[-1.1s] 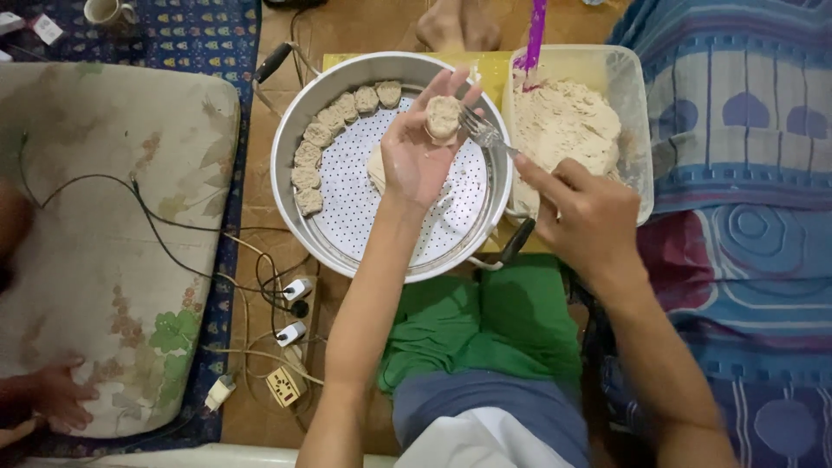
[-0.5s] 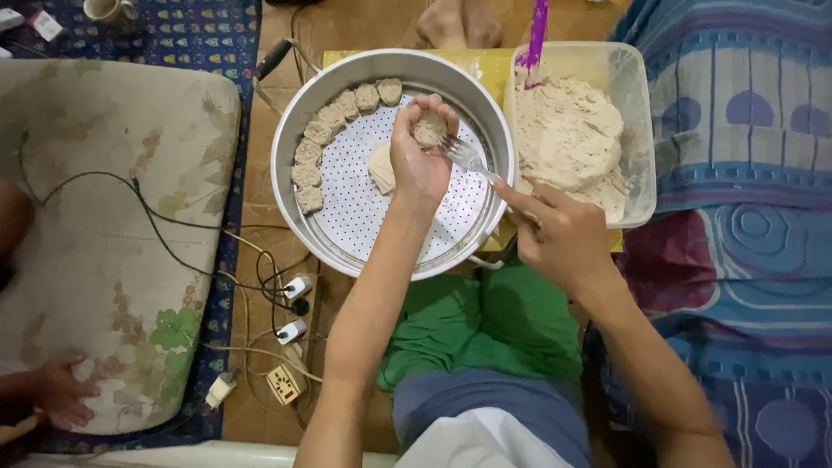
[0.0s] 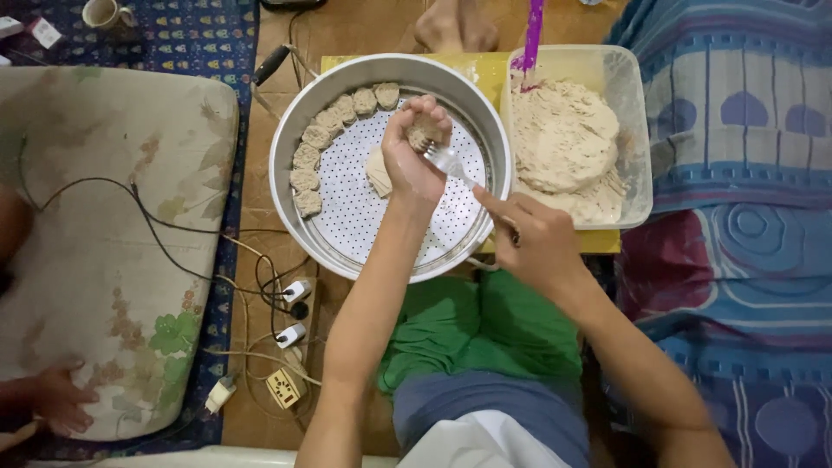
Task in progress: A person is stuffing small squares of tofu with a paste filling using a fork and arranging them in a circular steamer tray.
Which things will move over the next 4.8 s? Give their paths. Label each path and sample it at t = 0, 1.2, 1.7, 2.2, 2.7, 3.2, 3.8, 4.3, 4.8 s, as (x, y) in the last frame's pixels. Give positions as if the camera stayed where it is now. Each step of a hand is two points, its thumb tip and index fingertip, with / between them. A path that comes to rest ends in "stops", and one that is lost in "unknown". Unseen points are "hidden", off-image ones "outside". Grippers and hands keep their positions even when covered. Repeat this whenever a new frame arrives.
metal fork: (471, 183) (504, 150) (484, 174) (501, 146) (474, 182) (487, 170) (483, 176) (483, 168) (492, 166)
tofu piece stuffed with paste: (424, 131) (433, 122) (424, 127) (440, 119) (420, 132) (423, 117) (431, 130) (428, 125) (428, 114)
left hand: (412, 110)/(418, 106) (411, 99)/(430, 96) (406, 103)/(421, 98) (420, 106)/(444, 71) (408, 99)/(416, 110) (404, 101)/(420, 66) (415, 98)/(433, 101) (412, 95)/(432, 87) (410, 104)/(424, 84)
right hand: (500, 213)/(474, 197) (538, 186)/(515, 164) (517, 204)/(489, 191) (537, 177)/(509, 164) (513, 214)/(480, 189) (517, 206)/(491, 180) (514, 206)/(490, 191) (520, 204)/(490, 176) (530, 198)/(501, 176)

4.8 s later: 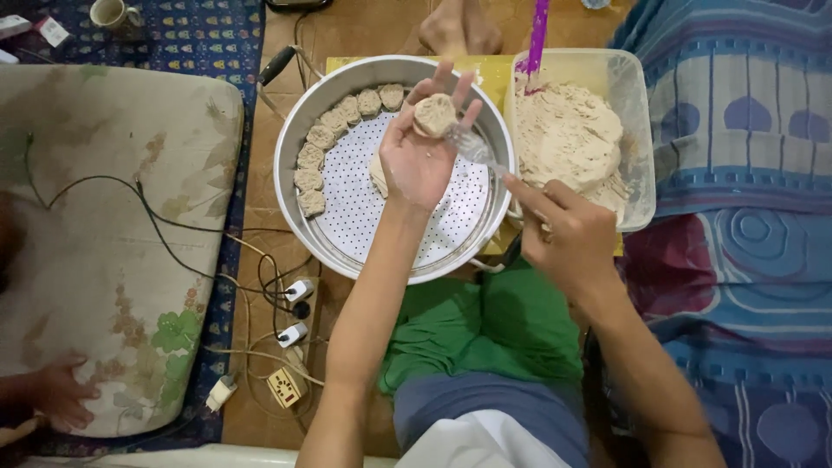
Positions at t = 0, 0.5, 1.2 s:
metal fork: (497, 168) (474, 176) (475, 179)
tofu piece stuffed with paste: (434, 116) (430, 118) (413, 128)
left hand: (416, 105)/(430, 86) (410, 102)/(431, 86) (391, 104)/(409, 110)
right hand: (535, 200)/(505, 178) (503, 212)/(478, 184) (498, 211)/(481, 191)

